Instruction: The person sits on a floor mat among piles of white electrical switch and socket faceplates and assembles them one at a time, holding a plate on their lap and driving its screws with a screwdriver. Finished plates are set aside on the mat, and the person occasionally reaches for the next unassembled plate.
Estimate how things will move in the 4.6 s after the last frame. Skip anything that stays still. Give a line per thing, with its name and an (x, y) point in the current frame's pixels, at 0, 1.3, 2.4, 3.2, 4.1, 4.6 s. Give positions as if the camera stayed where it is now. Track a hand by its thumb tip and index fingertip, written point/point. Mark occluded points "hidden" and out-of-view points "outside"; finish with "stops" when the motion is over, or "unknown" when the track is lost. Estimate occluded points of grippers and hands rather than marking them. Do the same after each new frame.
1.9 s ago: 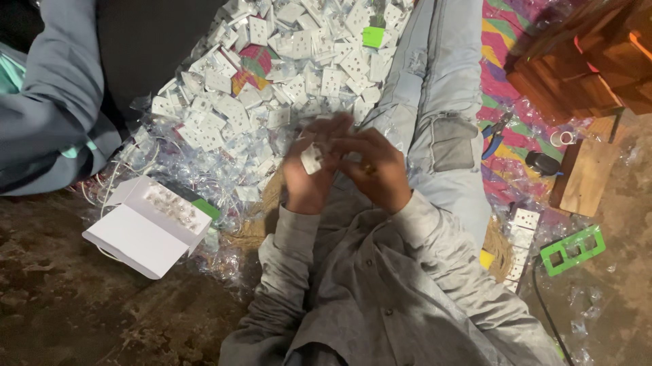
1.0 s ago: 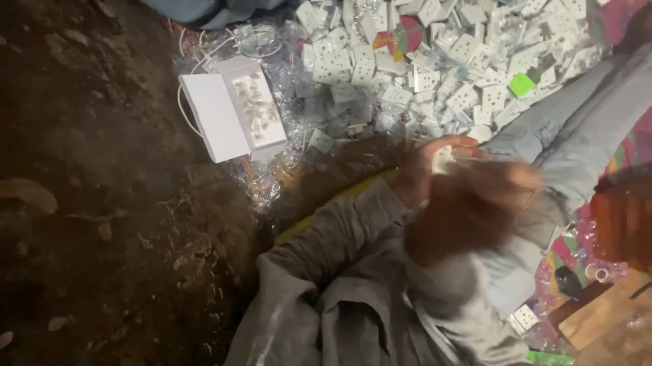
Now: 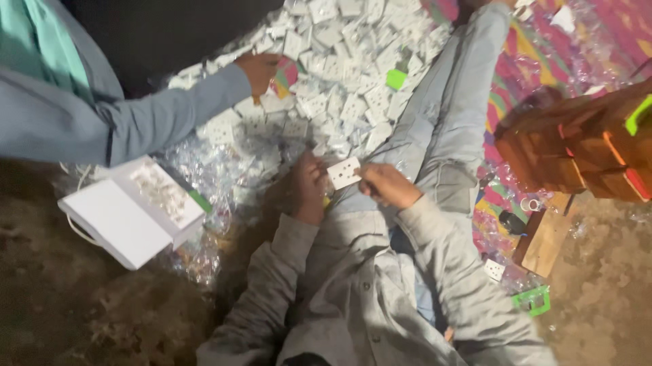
yellow-handled screwdriver: hidden (389, 190) (383, 189) (380, 199) (372, 194) (375, 190)
white socket plate: (344, 173) (256, 84) stops
white socket plate: hidden (325, 65) (316, 123) (349, 163) (348, 170) (345, 170)
left hand: (309, 159)/(319, 159) (337, 69)/(322, 57) (328, 129)/(313, 105) (348, 152)/(347, 145) (351, 164)/(340, 137) (321, 146)/(341, 159)
right hand: (361, 169)/(362, 186) (387, 199)/(376, 176) (378, 191)/(381, 180) (371, 197)/(373, 184) (363, 192)/(377, 181) (368, 188)/(377, 182)

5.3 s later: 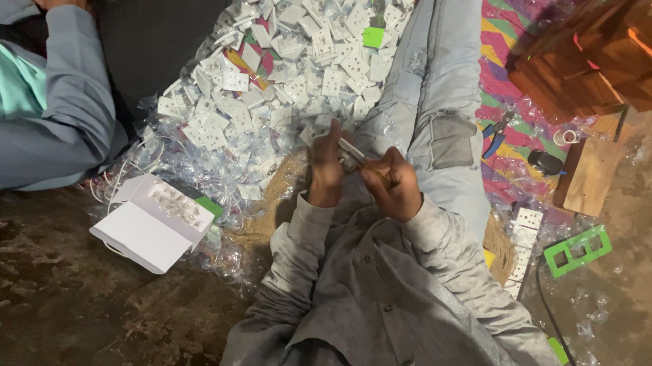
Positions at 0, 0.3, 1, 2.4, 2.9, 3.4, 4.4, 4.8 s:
yellow-handled screwdriver: (377, 171) (383, 177) (386, 185) (409, 168) (403, 165) (398, 166) (441, 150) (428, 153)
white socket plate: (350, 153) (355, 157) (354, 160) (371, 147) (372, 147) (372, 150) (360, 182) (350, 166)
left hand: (331, 121)/(341, 153) (344, 139)/(347, 118) (331, 126)/(349, 164) (362, 148)/(366, 152) (366, 153)/(368, 146) (372, 152)/(373, 145) (357, 146)/(368, 179) (335, 135)/(358, 153)
right hand: (363, 173)/(369, 170) (371, 179)/(378, 172) (373, 184)/(382, 179) (384, 155)/(387, 147) (386, 151)/(385, 145) (385, 155)/(388, 146) (423, 133)/(425, 132) (408, 147)/(409, 148)

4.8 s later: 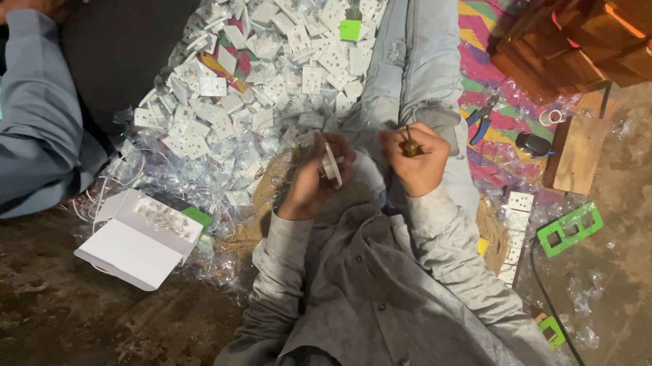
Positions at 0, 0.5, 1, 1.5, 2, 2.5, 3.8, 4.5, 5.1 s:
yellow-handled screwdriver: (410, 145) (402, 152) (383, 157) (373, 158) (369, 163) (370, 163) hidden (385, 156) (383, 151)
white socket plate: (331, 165) (336, 158) (345, 140) (333, 148) (336, 153) (332, 157) (353, 172) (348, 165) (354, 149)
left hand: (313, 135)/(338, 151) (318, 144)/(344, 144) (339, 140)/(352, 122) (314, 138)/(339, 161) (325, 139)/(314, 165) (306, 126)/(322, 152) (354, 163)/(353, 145) (331, 145)/(344, 160) (356, 154)/(350, 139)
right hand: (389, 140)/(390, 141) (373, 145)/(373, 128) (352, 159)/(362, 132) (363, 157)/(350, 142) (352, 164)/(357, 155) (351, 158)/(347, 144) (378, 171)/(390, 158) (361, 157)/(365, 156) (365, 154)/(364, 151)

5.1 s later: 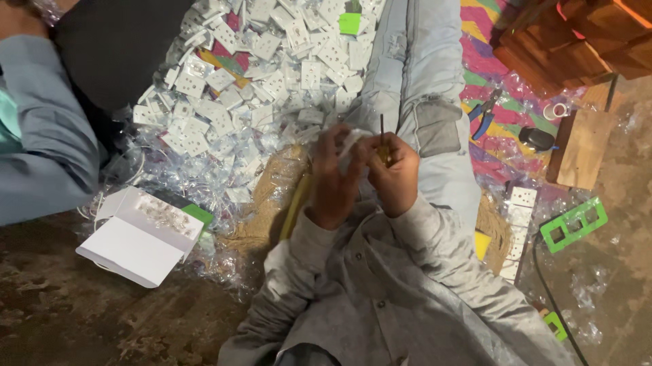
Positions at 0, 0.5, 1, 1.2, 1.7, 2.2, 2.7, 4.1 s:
yellow-handled screwdriver: (383, 147) (401, 138) (469, 124) (458, 128) (413, 141) (373, 166) (406, 137) (399, 116)
white socket plate: (354, 145) (337, 156) (343, 176) (327, 160) (331, 160) (331, 161) (342, 154) hidden
left hand: (356, 151)/(349, 136) (312, 127)/(351, 147) (342, 151)/(348, 163) (336, 153)/(335, 151) (358, 172)/(337, 142) (354, 164)/(338, 142) (363, 157)/(351, 147) (238, 114)/(221, 109)
right hand: (364, 150)/(364, 148) (386, 135)/(385, 140) (457, 114)/(454, 116) (439, 117)/(441, 122) (388, 140)/(398, 109) (344, 166)/(342, 153) (384, 125)/(386, 118) (394, 106)/(384, 109)

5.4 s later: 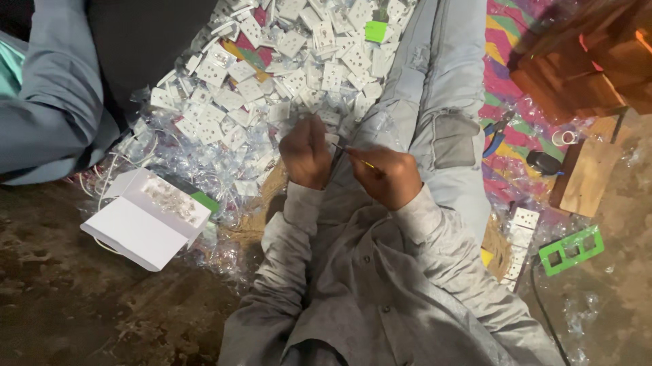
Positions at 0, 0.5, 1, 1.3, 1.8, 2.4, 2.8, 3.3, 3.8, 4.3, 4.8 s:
yellow-handled screwdriver: (364, 163) (357, 166) (363, 162) (368, 162) (364, 161) (359, 168) (357, 172) (351, 176) (357, 170) (365, 176) (381, 192)
white socket plate: (328, 142) (329, 149) (332, 147) (336, 147) (330, 153) (316, 138) (317, 140) (324, 140) (331, 142) (340, 146) (354, 168)
left hand: (317, 119)/(320, 131) (322, 130)/(320, 147) (319, 127)/(324, 133) (325, 127)/(327, 134) (318, 131)/(324, 131) (286, 125)/(307, 129) (296, 127)/(305, 136) (299, 128)/(311, 139) (306, 127)/(319, 143) (324, 133)/(327, 140) (361, 166)/(353, 144)
right hand: (355, 160)/(349, 149) (350, 168)/(347, 162) (348, 159)/(355, 153) (353, 158)/(365, 158) (348, 159)/(362, 163) (346, 168)/(357, 168) (341, 167)/(358, 173) (339, 161)/(351, 170) (339, 161)/(354, 165) (345, 169)/(363, 174) (352, 190)/(370, 191)

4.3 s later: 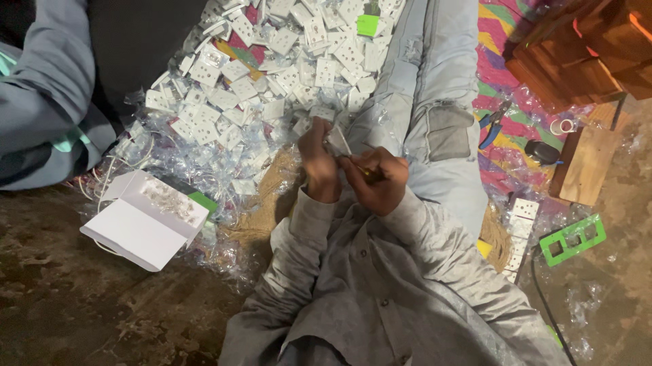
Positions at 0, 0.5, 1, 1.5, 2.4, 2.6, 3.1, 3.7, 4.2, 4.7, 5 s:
yellow-handled screwdriver: (363, 170) (379, 185) (380, 198) (395, 145) (407, 143) (408, 140) (386, 162) (392, 153) (436, 136) (470, 118) (417, 127)
white socket plate: (337, 141) (351, 162) (357, 182) (331, 150) (356, 162) (357, 168) (346, 161) (351, 145) (350, 158) (360, 191) (352, 176)
left hand: (321, 128)/(324, 136) (359, 160)/(350, 138) (370, 200)/(364, 159) (345, 169)/(332, 127) (352, 135)/(367, 166) (357, 134)/(366, 162) (339, 130)/(340, 135) (336, 132)/(344, 136) (340, 138)/(345, 148) (362, 162)/(364, 175) (350, 150)/(350, 153)
right hand: (343, 164)/(360, 168) (350, 184)/(368, 184) (362, 206)/(375, 198) (401, 148)/(388, 138) (385, 136)/(380, 139) (383, 130)/(381, 132) (354, 161)/(355, 145) (361, 160)/(361, 156) (409, 124)/(412, 125) (434, 98)/(446, 100) (374, 126)/(401, 124)

